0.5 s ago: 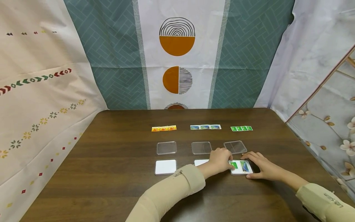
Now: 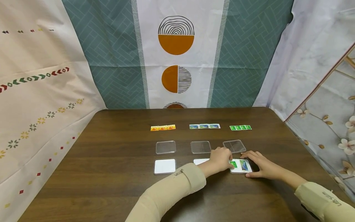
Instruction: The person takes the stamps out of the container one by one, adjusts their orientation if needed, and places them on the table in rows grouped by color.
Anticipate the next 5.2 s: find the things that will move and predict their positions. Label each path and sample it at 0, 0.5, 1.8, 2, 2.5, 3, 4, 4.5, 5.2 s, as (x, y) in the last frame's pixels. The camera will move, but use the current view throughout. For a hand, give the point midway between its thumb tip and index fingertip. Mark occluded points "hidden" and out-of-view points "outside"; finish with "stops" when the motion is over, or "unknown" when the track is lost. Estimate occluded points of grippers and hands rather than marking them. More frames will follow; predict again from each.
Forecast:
small green postage stamp: (234, 164) (234, 164) (236, 162) (235, 159) (228, 146) (224, 138) hidden hidden (230, 129)
left hand: (232, 166) (232, 167) (234, 162) (232, 159) (226, 147) (224, 138) (228, 126) (228, 128) (225, 131)

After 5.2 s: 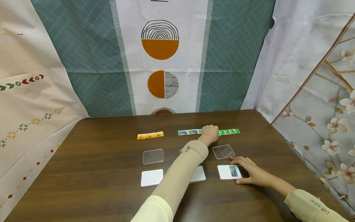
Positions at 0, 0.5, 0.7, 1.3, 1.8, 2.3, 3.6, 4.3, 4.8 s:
left hand: (214, 135) (214, 136) (213, 135) (210, 136) (209, 143) (214, 152) (232, 171) (232, 175) (231, 174)

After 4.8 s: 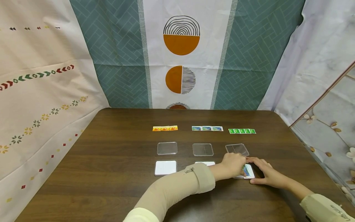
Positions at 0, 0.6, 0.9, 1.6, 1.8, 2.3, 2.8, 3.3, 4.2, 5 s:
blue landscape postage stamp: (246, 171) (245, 171) (245, 171) (246, 170) (245, 171) (242, 170) (238, 167) (231, 167) (196, 143) (185, 131)
left hand: (244, 172) (245, 172) (245, 172) (245, 171) (247, 171) (240, 164) (236, 166) (229, 165) (193, 143) (182, 130)

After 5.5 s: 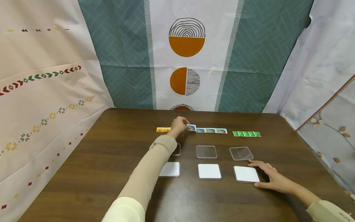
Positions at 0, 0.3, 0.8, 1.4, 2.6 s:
left hand: (188, 126) (187, 125) (187, 126) (187, 126) (165, 126)

